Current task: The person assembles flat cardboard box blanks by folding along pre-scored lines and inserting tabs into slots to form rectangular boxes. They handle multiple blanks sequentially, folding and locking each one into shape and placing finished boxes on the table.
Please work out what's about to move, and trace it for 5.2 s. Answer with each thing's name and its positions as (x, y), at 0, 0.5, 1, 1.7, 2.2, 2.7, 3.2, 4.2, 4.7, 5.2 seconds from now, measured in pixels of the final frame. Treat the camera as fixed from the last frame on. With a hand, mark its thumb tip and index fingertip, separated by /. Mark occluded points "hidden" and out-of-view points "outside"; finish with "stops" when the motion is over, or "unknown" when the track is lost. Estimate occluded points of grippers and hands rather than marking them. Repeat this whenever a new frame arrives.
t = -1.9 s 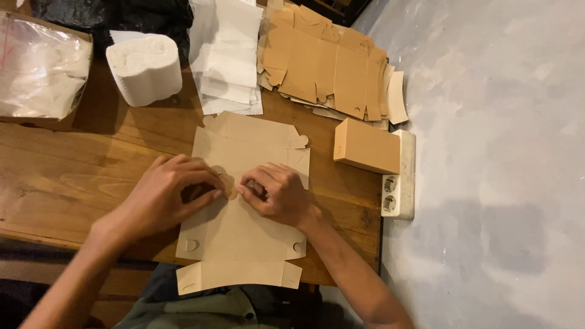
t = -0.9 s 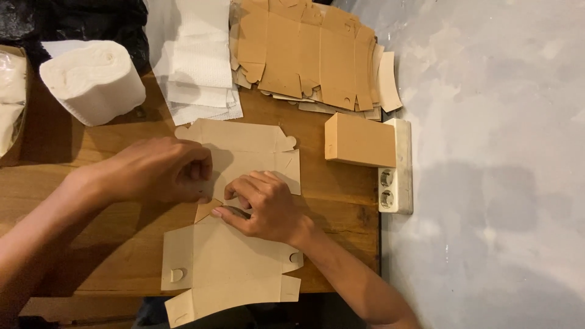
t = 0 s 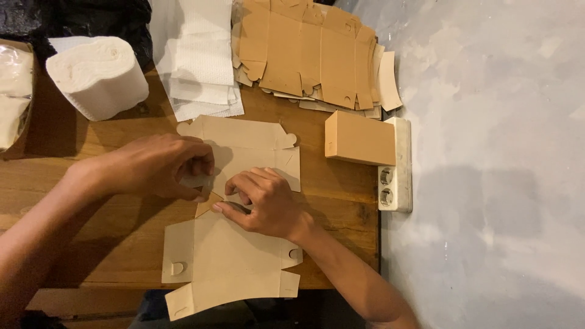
left hand: (197, 196)/(202, 178) (199, 216)/(206, 178) (199, 197)/(197, 177) (197, 214)/(198, 178) (200, 198)/(201, 178) (199, 212)/(201, 176) (199, 196)/(202, 177) (200, 203)/(209, 175) (199, 195)/(202, 175) (188, 210)/(198, 173)
right hand: (215, 205)/(234, 197) (215, 204)/(233, 195) (217, 203)/(227, 193) (216, 203)/(227, 193) (216, 203)/(227, 194) (217, 203)/(228, 193) (216, 203)/(227, 194) (216, 204)/(234, 196) (217, 204)/(223, 193) (205, 210)/(212, 195)

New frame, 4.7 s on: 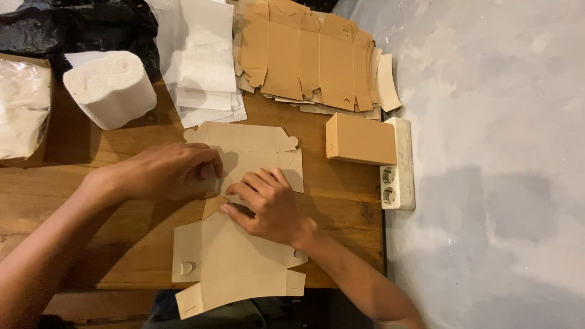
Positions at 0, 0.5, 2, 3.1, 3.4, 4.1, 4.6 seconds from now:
flat cardboard box blank: (243, 210) (241, 213) (252, 205) (249, 199) stops
left hand: (206, 198)/(208, 178) (196, 212)/(205, 177) (214, 186)/(195, 192) (230, 201)/(232, 195) (245, 204)/(262, 199) (248, 209)/(264, 202) (249, 209)/(264, 201)
right hand: (223, 205)/(229, 195) (212, 212)/(218, 197) (300, 185)/(302, 184) (288, 197)/(287, 194) (287, 195)/(288, 180) (289, 204)/(290, 178) (289, 192)/(293, 171)

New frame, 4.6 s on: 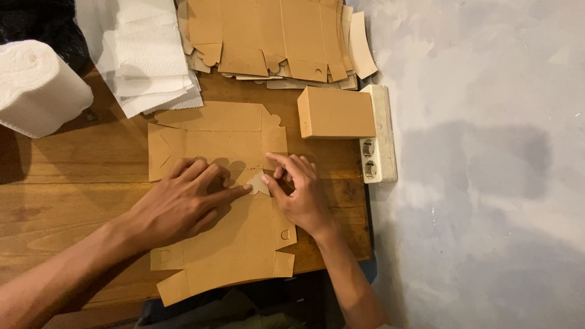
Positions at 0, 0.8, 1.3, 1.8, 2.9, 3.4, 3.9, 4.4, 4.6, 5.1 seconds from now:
left hand: (223, 204)/(238, 194) (219, 205)/(238, 195) (220, 205)/(239, 194) (220, 204)/(239, 194) (220, 203)/(237, 196) (222, 203)/(237, 196) (220, 203)/(237, 197) (186, 195)/(202, 180) (178, 191)/(186, 171) (183, 194)/(178, 170)
right hand: (264, 180)/(266, 157) (268, 196)/(265, 168) (266, 180)/(266, 158) (266, 188)/(265, 160) (267, 190)/(263, 160) (263, 178)/(266, 158) (264, 186)/(262, 167) (246, 192)/(241, 191) (214, 195)/(226, 190) (202, 193)/(227, 188)

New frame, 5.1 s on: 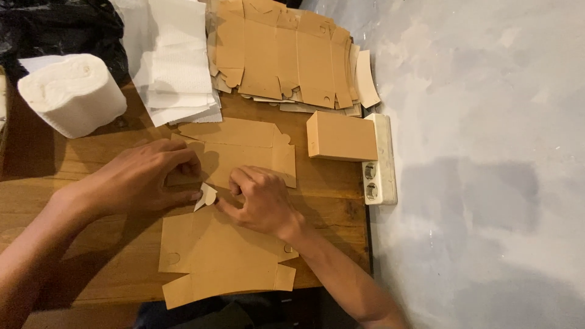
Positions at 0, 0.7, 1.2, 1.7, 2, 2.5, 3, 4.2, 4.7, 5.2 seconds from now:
left hand: (196, 200)/(194, 177) (195, 198)/(195, 175) (195, 206)/(196, 175) (200, 193)/(194, 174) (195, 205)/(200, 173) (195, 197)/(198, 171) (195, 200)/(200, 171) (196, 209)/(202, 174) (196, 193)/(200, 172) (193, 206)/(210, 192)
right hand: (214, 199)/(238, 197) (212, 197)/(238, 196) (212, 197)/(237, 196) (212, 197)/(238, 197) (211, 197)/(237, 197) (211, 198)/(237, 197) (211, 198)/(237, 197) (211, 197)/(237, 196) (212, 198)/(237, 197) (238, 197)/(244, 195)

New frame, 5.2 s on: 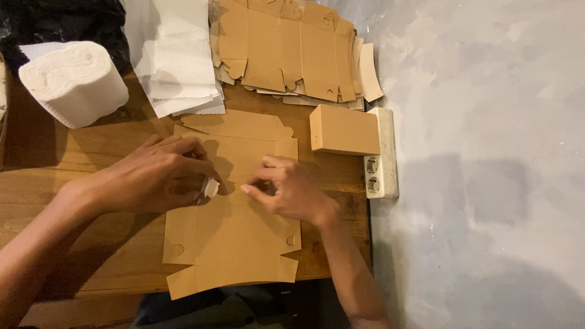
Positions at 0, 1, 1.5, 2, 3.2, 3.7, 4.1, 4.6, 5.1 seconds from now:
flat cardboard box blank: (234, 197) (245, 184) (247, 208) (232, 214) (238, 207) (238, 217) (234, 214) (236, 211) (251, 203)
left hand: (197, 199)/(214, 185) (201, 159)/(197, 148) (183, 217)/(172, 215) (208, 230)/(205, 214) unknown
right hand: (243, 190)/(248, 188) (270, 215)/(264, 198) (302, 226)/(299, 227) (281, 214)/(279, 208) (265, 271)/(297, 235) (267, 268)/(303, 241) (267, 257)/(274, 238) (271, 274)/(274, 233) (288, 251)/(304, 210)

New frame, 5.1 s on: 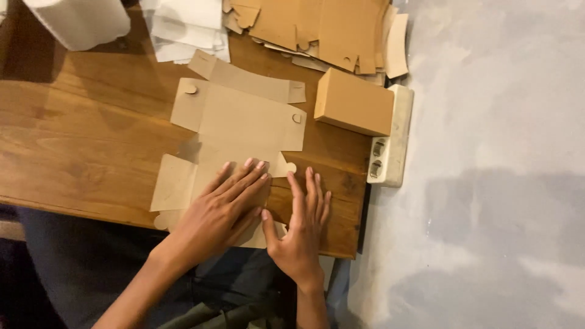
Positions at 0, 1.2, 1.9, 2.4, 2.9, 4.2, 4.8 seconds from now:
left hand: (261, 213)/(268, 176) (251, 213)/(256, 183) (237, 224)/(257, 197) stops
right hand: (265, 213)/(289, 174) (262, 203)/(305, 174) (260, 204)/(276, 202) (266, 182)/(278, 190) (259, 208)/(269, 207) (262, 213)/(266, 202) (270, 183)/(279, 171)

